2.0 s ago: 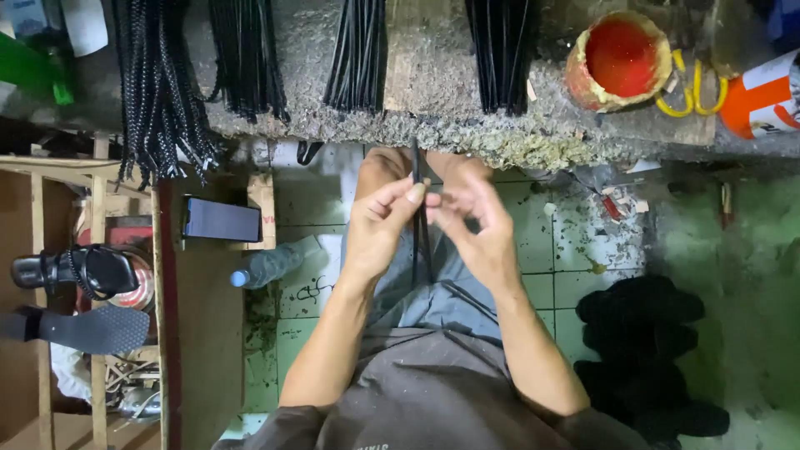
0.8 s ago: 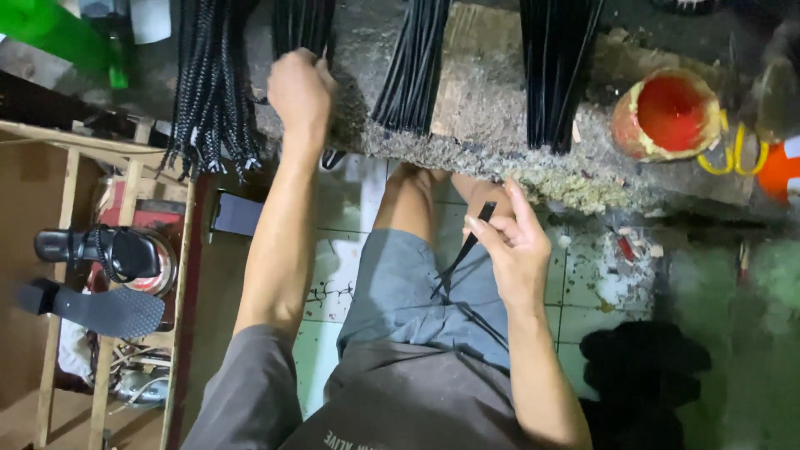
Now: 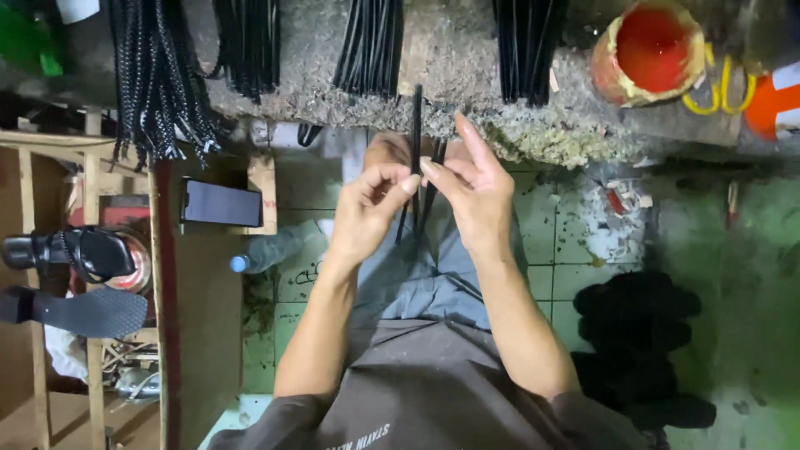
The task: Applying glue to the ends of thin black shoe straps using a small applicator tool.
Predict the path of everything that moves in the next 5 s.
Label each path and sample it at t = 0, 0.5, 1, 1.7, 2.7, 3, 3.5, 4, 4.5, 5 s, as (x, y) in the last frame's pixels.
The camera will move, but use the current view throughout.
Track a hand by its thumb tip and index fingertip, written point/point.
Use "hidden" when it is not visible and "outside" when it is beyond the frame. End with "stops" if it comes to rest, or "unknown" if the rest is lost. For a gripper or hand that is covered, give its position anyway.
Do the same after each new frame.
bunch of thin black straps: (424, 200) (447, 215) (432, 207) (457, 218) (454, 234) (465, 224) (457, 240) (433, 256) (427, 285) (418, 292)
left hand: (416, 180)/(411, 178) (393, 159)/(398, 162) (443, 155)/(438, 142) (458, 210)/(440, 140) (465, 225)/(445, 143) (477, 221)/(464, 179) (476, 221)/(487, 214) (457, 225)/(469, 214) (463, 249)/(473, 224) (452, 254)/(463, 230)
right hand: (426, 162)/(465, 110) (445, 173)/(476, 129) (426, 195)/(459, 148) (457, 192)/(493, 142) (460, 202)/(493, 146) (476, 190)/(530, 136) (509, 171)/(566, 105) (729, 30)/(666, 41) (512, 224)/(487, 221) (502, 223)/(469, 229)

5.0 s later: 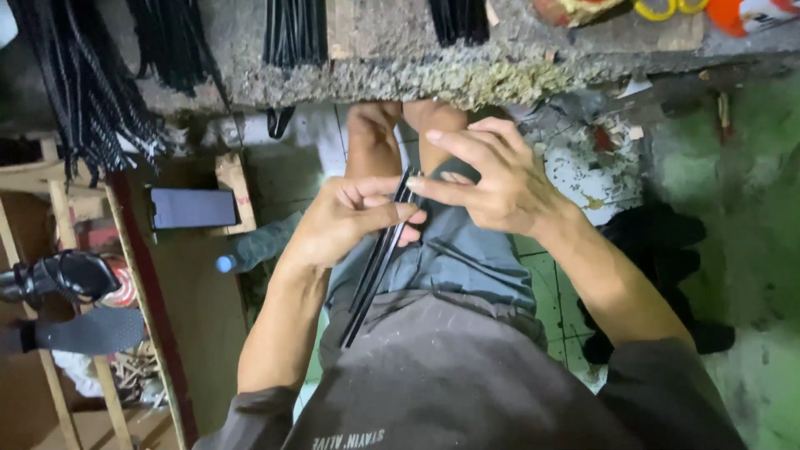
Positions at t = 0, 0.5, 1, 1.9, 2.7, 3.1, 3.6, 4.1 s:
bunch of thin black straps: (379, 256) (382, 251) (386, 254) (364, 160) (410, 190) (407, 196) (398, 217) (399, 213)
left hand: (406, 212)/(416, 186) (413, 211)/(424, 182) (413, 210)/(422, 183) (342, 120)/(344, 107) (416, 196)/(422, 209) (416, 212)/(419, 183) (409, 192)/(420, 183) (412, 188)/(419, 176)
right hand: (448, 171)/(417, 183) (446, 164)/(411, 178) (452, 164)/(409, 182) (409, 230)/(432, 159) (404, 176)/(443, 112) (408, 156)/(446, 83) (404, 171)/(449, 95) (405, 169)/(464, 79)

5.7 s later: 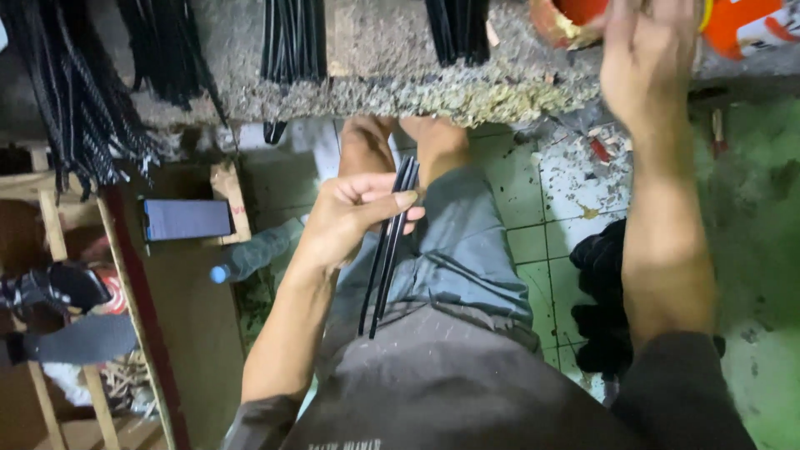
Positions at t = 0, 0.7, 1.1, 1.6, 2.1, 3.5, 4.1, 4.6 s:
bunch of thin black straps: (389, 246) (393, 255) (385, 257) (386, 257) (405, 209) hidden hidden hidden
left hand: (414, 199)/(423, 186) (424, 218)/(424, 196) (415, 215)/(416, 192) (416, 218)/(416, 192) (409, 170)/(397, 139) (443, 167)/(431, 181) (441, 171)/(439, 175) (440, 182)/(429, 227)
right hand: (617, 11)/(595, 53) (461, 175)/(425, 182) (467, 184)/(435, 189) (470, 167)/(441, 167) (424, 232)/(462, 151) unknown

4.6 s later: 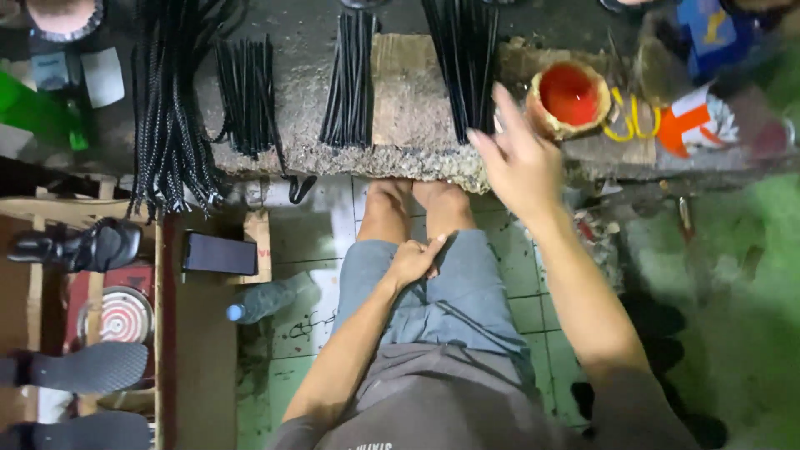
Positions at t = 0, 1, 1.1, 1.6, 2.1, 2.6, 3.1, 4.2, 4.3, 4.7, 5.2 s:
bunch of thin black straps: hidden (445, 154) (444, 148) (536, 239) (469, 200) (432, 160) (404, 222) (425, 261) (427, 241) (429, 257) (433, 255)
left hand: (445, 236)/(434, 275) (441, 184)/(443, 180) (448, 172)/(450, 171) (363, 102)/(355, 96) (316, 114)/(306, 97) (426, 210)/(424, 203) (400, 196)/(400, 184) (440, 250)/(444, 246) (423, 240)/(423, 237) (271, 132)/(261, 138) (239, 127)/(235, 119)
right hand: (475, 135)/(502, 86) (447, 203)/(476, 162) (472, 206)/(507, 168) (530, 258)/(573, 227) (472, 244)/(506, 205) (433, 201)/(466, 164) (421, 251)/(442, 205) (424, 214)/(446, 158) (431, 214)/(455, 164) (428, 224)/(452, 182) (437, 216)/(455, 181)

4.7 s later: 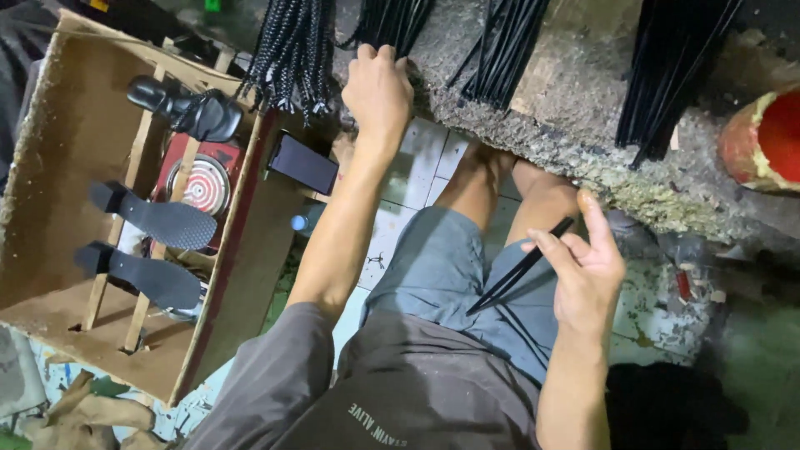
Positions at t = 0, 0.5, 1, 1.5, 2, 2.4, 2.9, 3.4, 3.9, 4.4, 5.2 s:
bunch of thin black straps: (520, 267) (525, 266) (573, 215) (573, 227) (545, 243) (537, 262) (537, 277) (534, 273) (509, 269) (505, 284) (493, 283)
left hand: (400, 59)/(387, 62) (372, 43)/(371, 32) (513, 245)/(522, 236) (499, 263)/(509, 256) (554, 243)/(560, 232) (548, 248)/(559, 240) (571, 264)/(580, 268) (554, 257)/(563, 249) (541, 246)/(552, 240) (552, 263)/(564, 251) (542, 259)/(549, 242)
right hand: (538, 233)/(586, 195) (552, 228)/(590, 194) (581, 197)/(627, 167) (601, 200)/(653, 173) (572, 218)/(621, 181) (569, 222)/(607, 184) (556, 232)/(660, 200) (563, 230)/(630, 183) outside (580, 251)/(577, 236) (602, 247)/(573, 236)

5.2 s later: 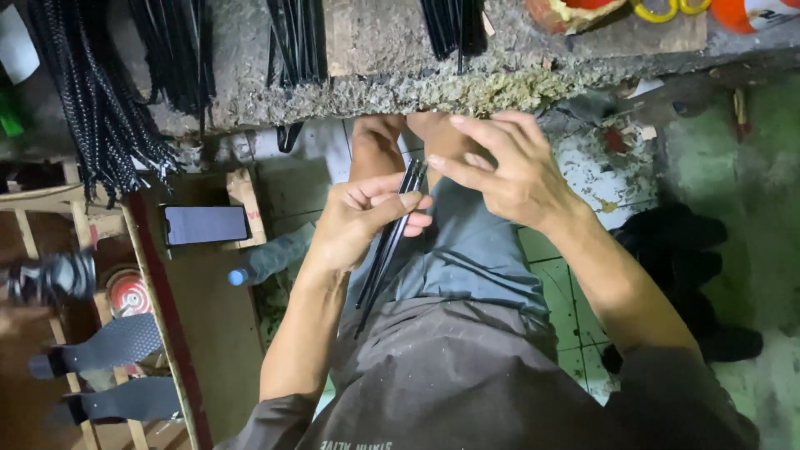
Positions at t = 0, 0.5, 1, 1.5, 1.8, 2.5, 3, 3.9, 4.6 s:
bunch of thin black straps: (390, 244) (400, 199) (384, 175) (407, 196) (417, 205) (408, 232) (410, 237) (388, 250) (386, 249)
left hand: (418, 199)/(421, 179) (401, 160)/(398, 142) (357, 149)/(312, 109) (410, 207)/(417, 216) (422, 215)/(425, 211) (420, 207)/(424, 195) (423, 208)/(427, 196) (412, 213)/(414, 193) (408, 215)/(409, 187)
right hand: (465, 159)/(437, 163) (417, 200)/(440, 123) (417, 221)/(439, 143) (428, 182)/(475, 129) (405, 175)/(446, 107) (409, 185)/(457, 103) (416, 186)/(443, 119) (456, 169)/(424, 185) (455, 173)/(419, 189)

